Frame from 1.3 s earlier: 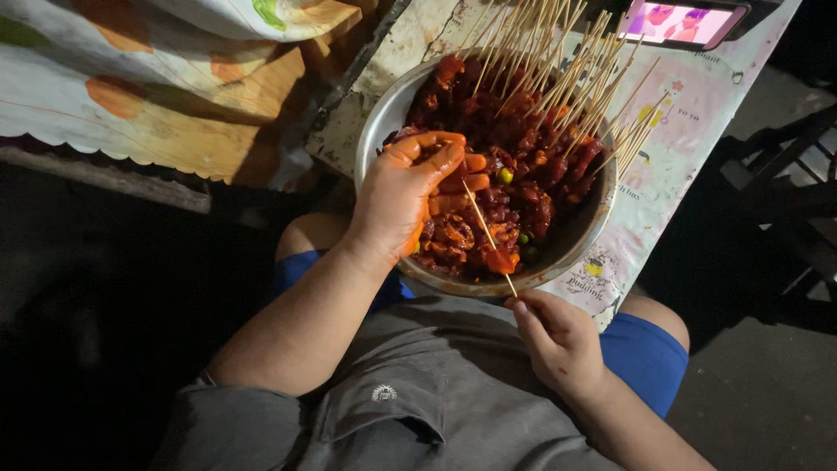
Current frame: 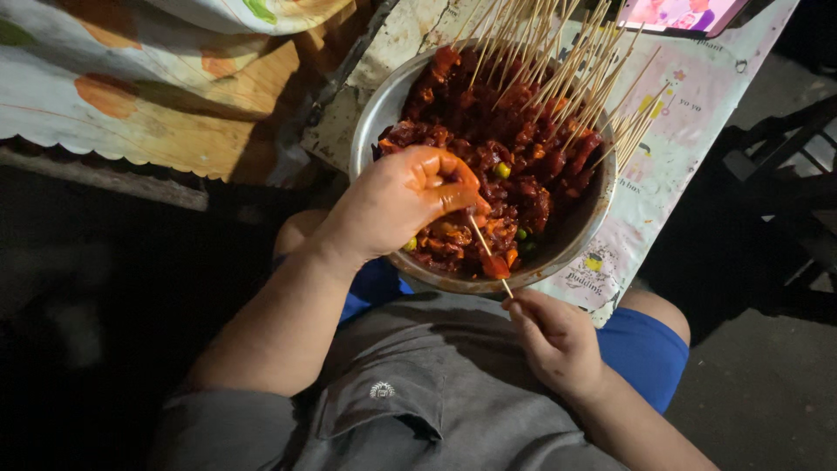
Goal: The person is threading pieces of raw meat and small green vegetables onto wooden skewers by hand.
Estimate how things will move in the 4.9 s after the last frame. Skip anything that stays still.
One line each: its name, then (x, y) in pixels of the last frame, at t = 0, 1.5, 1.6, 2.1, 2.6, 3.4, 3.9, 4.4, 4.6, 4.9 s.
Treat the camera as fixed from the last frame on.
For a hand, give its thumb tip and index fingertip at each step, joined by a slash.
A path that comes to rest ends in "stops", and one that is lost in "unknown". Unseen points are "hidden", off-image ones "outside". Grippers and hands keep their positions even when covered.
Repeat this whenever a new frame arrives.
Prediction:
wooden skewer with meat: (485, 246) (506, 228) (510, 222) (528, 216) (522, 220) (486, 237) (476, 239) (479, 241) (483, 239) (490, 237)
small piece of marinated meat: (464, 200) (508, 228) (512, 226) (528, 221) (522, 225) (490, 240) (480, 244) (483, 246) (487, 244) (494, 243)
strip of marinated meat: hidden hidden hidden hidden (392, 170) (427, 161) (437, 165) (448, 173) (451, 181) (466, 184)
left hand: (473, 190)/(478, 183) (512, 240)/(507, 162) (497, 228)/(471, 129) (429, 195)/(432, 184) (407, 203)/(411, 197) (431, 153)/(441, 145) (443, 166)/(453, 162) (452, 173)/(468, 174) (447, 164)/(469, 167) (456, 176)/(482, 176)
right hand: (518, 312)/(511, 306) (529, 301)/(518, 299) (533, 298)/(524, 294) (544, 294)/(531, 288) (538, 298)/(527, 294) (518, 306)/(509, 302) stops

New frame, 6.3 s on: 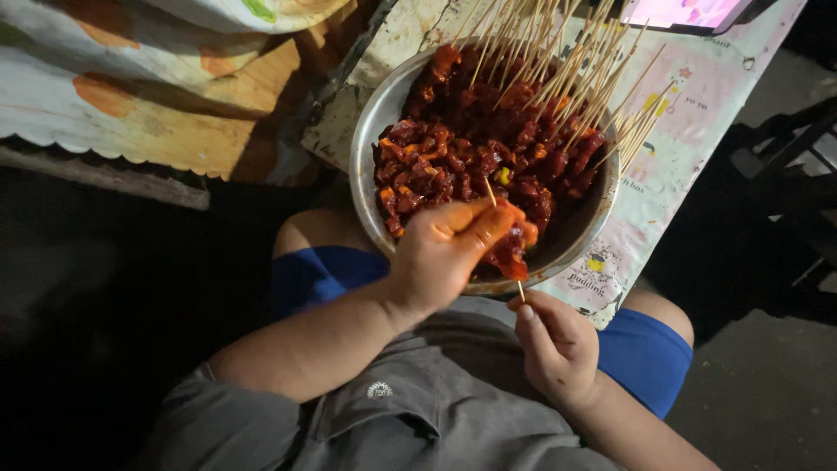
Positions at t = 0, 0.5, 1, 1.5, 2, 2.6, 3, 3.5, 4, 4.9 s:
wooden skewer with meat: (506, 239) (521, 221) (522, 219) (524, 221) (539, 218) (549, 215) (548, 219) (550, 219) (491, 233) (506, 231)
small piece of marinated meat: (509, 254) (522, 231) (524, 229) (525, 232) (539, 229) (547, 229) (547, 231) (548, 231) (493, 241) (508, 243)
strip of marinated meat: (510, 232) (518, 204) (519, 202) (520, 205) (535, 201) (545, 200) (546, 202) (547, 201) (484, 214) (499, 223)
dark red piece of marinated meat: hidden hidden hidden hidden hidden hidden hidden (435, 153) (452, 166) (472, 175)
left hand: (506, 211)/(530, 218) (440, 164)/(454, 146) (389, 205)/(381, 201) (426, 174)/(430, 160) (451, 190)/(459, 185) (423, 169)/(423, 167) (462, 187)/(467, 182) (450, 160)/(446, 142) (457, 137)/(472, 135) (492, 170)/(498, 164)
right hand: (526, 311)/(516, 305) (535, 296)/(527, 293) (540, 297)/(529, 293) (540, 298)/(529, 296) (549, 298)/(538, 292) (554, 297)/(542, 292) (554, 299)/(541, 294) (554, 302)/(542, 294) (519, 309)/(508, 299) (525, 304)/(517, 294)

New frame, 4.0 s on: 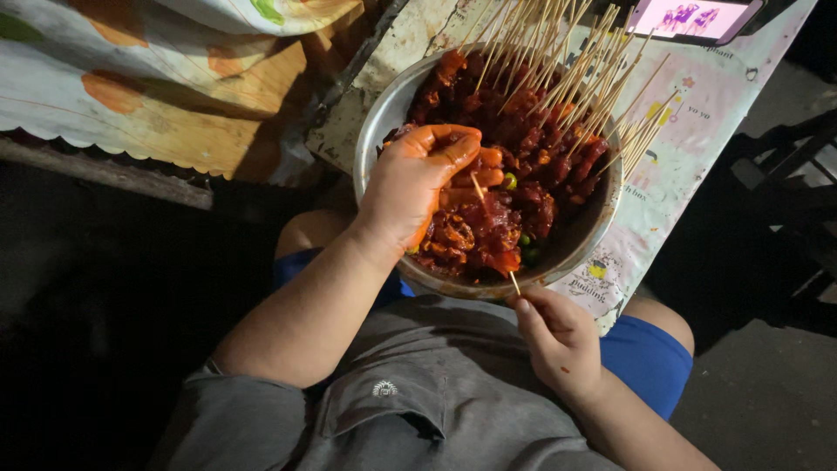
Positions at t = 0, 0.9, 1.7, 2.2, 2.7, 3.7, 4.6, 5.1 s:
wooden skewer with meat: (496, 233) (511, 231) (517, 230) (515, 233) (520, 233) (515, 213) (516, 215) (518, 221)
small piece of marinated meat: (498, 241) (513, 243) (517, 243) (516, 245) (521, 242) hidden hidden hidden
strip of marinated meat: (489, 215) (504, 223) (509, 224) (507, 228) (515, 223) (510, 201) (508, 203) (516, 224)
dark red piece of marinated meat: (460, 165) (481, 172) (506, 188) (506, 193) (515, 187) (504, 164) stops
left hand: (466, 136)/(480, 135) (500, 168)/(506, 162) (500, 171)/(516, 180) (507, 184)/(519, 187) (493, 184)/(515, 168) (533, 246)/(542, 225) (523, 225)/(531, 186) (506, 189)/(514, 154)
right hand: (523, 308)/(512, 298) (529, 303)/(522, 293) (533, 302)/(528, 291) (532, 302)/(525, 293) (536, 305)/(524, 301) (530, 301)/(527, 290) (535, 304)/(528, 293) (536, 305)/(525, 301)

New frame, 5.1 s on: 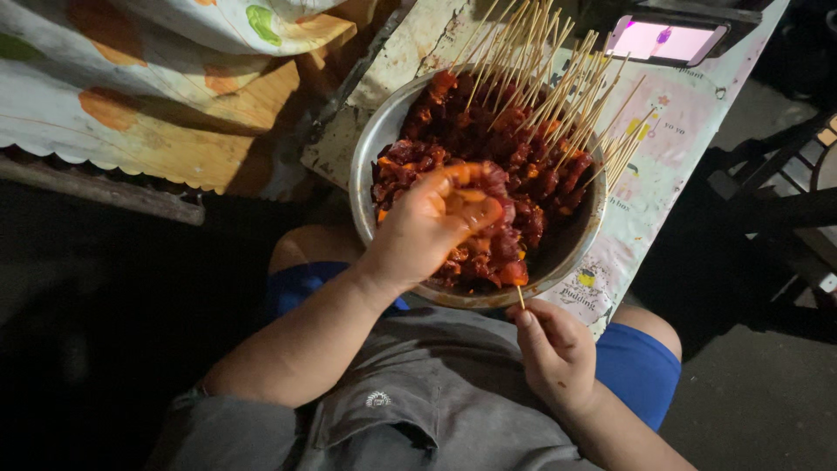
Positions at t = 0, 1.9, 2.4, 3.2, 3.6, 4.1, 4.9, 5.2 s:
wooden skewer: hidden hidden hidden hidden hidden (686, 198) (521, 221) (507, 225)
left hand: (491, 208)/(499, 174) (445, 220)/(444, 197) (445, 214)/(444, 197) (449, 216)/(448, 199) (447, 214)/(445, 197) (440, 192)/(440, 178) (462, 171)/(458, 162) (453, 167)/(466, 159)
right hand: (524, 318)/(514, 314) outside/(596, 470) (592, 224)/(589, 228) (596, 203)/(575, 210) (620, 221)/(608, 221) (663, 270)/(640, 246) (535, 285)/(521, 282) (524, 289)/(511, 283)

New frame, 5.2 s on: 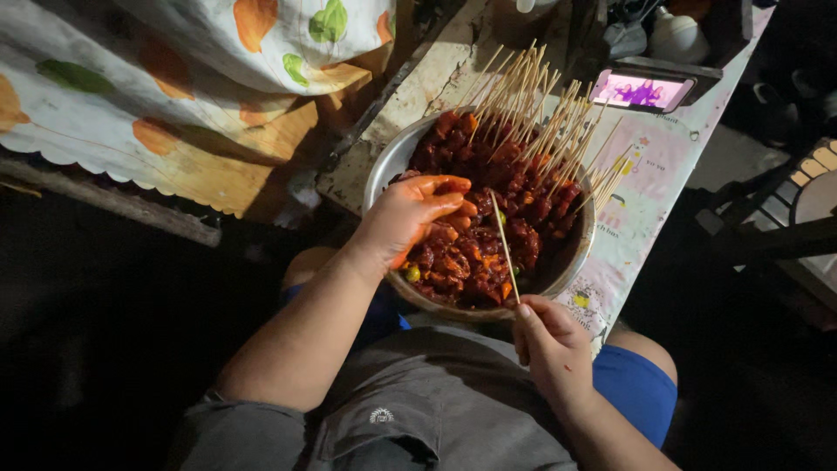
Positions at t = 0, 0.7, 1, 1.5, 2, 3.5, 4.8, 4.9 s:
wooden skewer: (505, 249) (522, 245) (520, 249) (520, 249) (524, 248) (515, 247) (488, 260) (488, 262)
orange-red piece of marinated meat: hidden hidden hidden hidden (435, 205) (480, 189) (464, 208) (464, 209)
left hand: (454, 196)/(466, 190) (446, 229)/(445, 226) (440, 237)/(439, 231) (451, 240)/(443, 235) (455, 239)/(448, 231) (482, 181)/(490, 181) (473, 189)/(482, 197) (468, 189)/(478, 193)
right hand: (523, 308)/(511, 302) (532, 307)/(520, 298) (529, 310)/(515, 300) (532, 311)/(518, 301) (535, 310)/(521, 300) (529, 309)/(518, 301) (507, 320)/(504, 319) (508, 321)/(504, 319)

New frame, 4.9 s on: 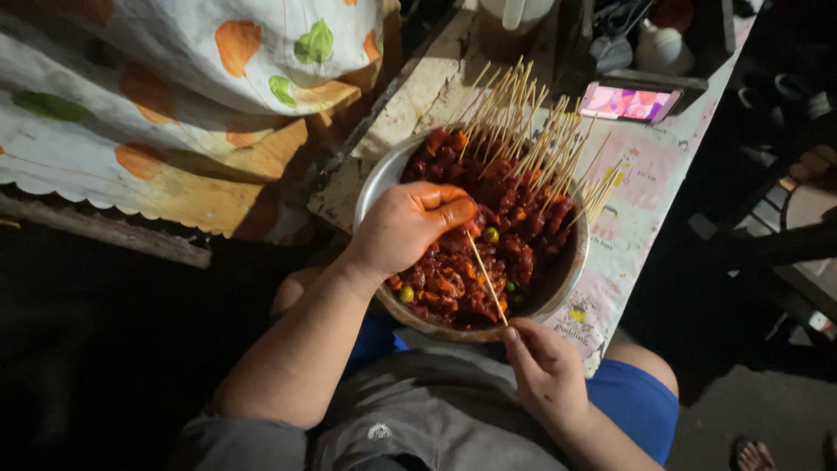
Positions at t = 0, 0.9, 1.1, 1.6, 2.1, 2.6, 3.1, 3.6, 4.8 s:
orange-red piece of marinated meat: (462, 224) (453, 223) (454, 229) (446, 212) (450, 212) (444, 227) (457, 223) stops
left hand: (466, 204)/(476, 208) (460, 207)/(465, 205) (464, 215)/(465, 209) (441, 189)/(452, 181) (451, 211)/(461, 192) (452, 223)/(455, 214) (461, 221)/(471, 223) (445, 212)/(460, 211) (444, 216)/(464, 217)

